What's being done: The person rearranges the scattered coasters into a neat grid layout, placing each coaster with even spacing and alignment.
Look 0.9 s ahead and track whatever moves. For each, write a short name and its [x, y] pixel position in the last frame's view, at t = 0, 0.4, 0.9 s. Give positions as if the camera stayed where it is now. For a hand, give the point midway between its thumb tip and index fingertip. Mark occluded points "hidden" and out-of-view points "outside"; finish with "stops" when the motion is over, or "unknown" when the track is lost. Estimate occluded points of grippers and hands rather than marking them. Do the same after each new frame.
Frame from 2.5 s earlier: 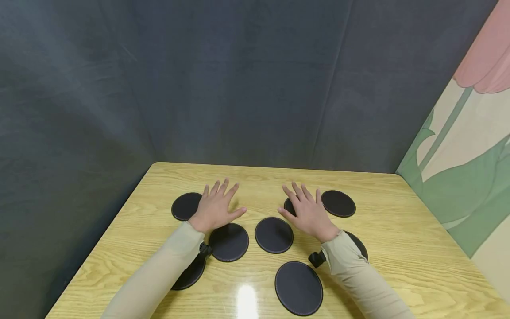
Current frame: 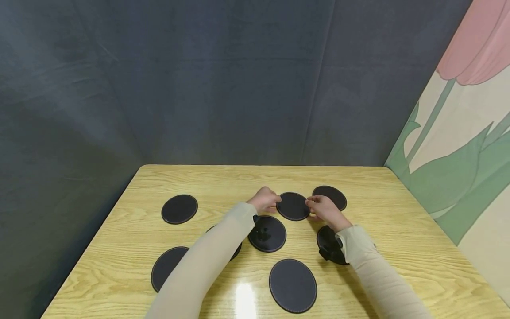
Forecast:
round black coaster: [293, 206] [290, 201] [288, 194]
left hand: [286, 200] [283, 197] [280, 190]

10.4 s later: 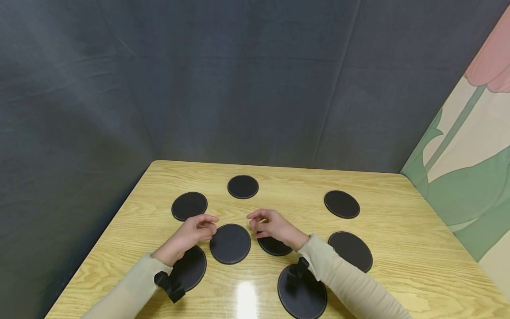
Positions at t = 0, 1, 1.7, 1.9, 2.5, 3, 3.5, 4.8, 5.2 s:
round black coaster: [230, 244] [232, 246] [231, 242] [231, 241] [231, 238] [234, 233] [236, 228] [248, 214] [255, 204]
left hand: [222, 225] [224, 235] [223, 236] [222, 235] [221, 230] [224, 226] [226, 221] [239, 203] [245, 195]
right hand: [255, 222] [251, 231] [251, 229] [251, 228] [251, 227] [253, 224] [257, 219] [270, 205] [278, 199]

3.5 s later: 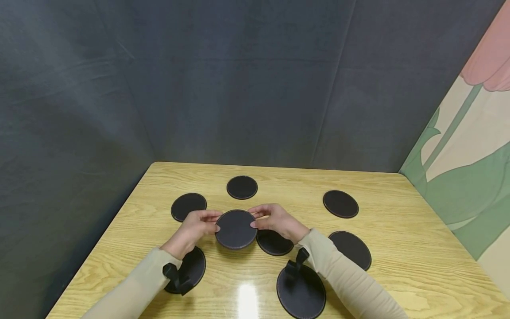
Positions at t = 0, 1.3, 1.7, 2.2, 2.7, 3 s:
round black coaster: [236, 229] [248, 214] [254, 205] [263, 196] [266, 194] [267, 194]
left hand: [226, 221] [238, 203] [244, 195] [253, 187] [255, 186] [257, 187]
right hand: [256, 219] [269, 205] [276, 199] [285, 190] stops

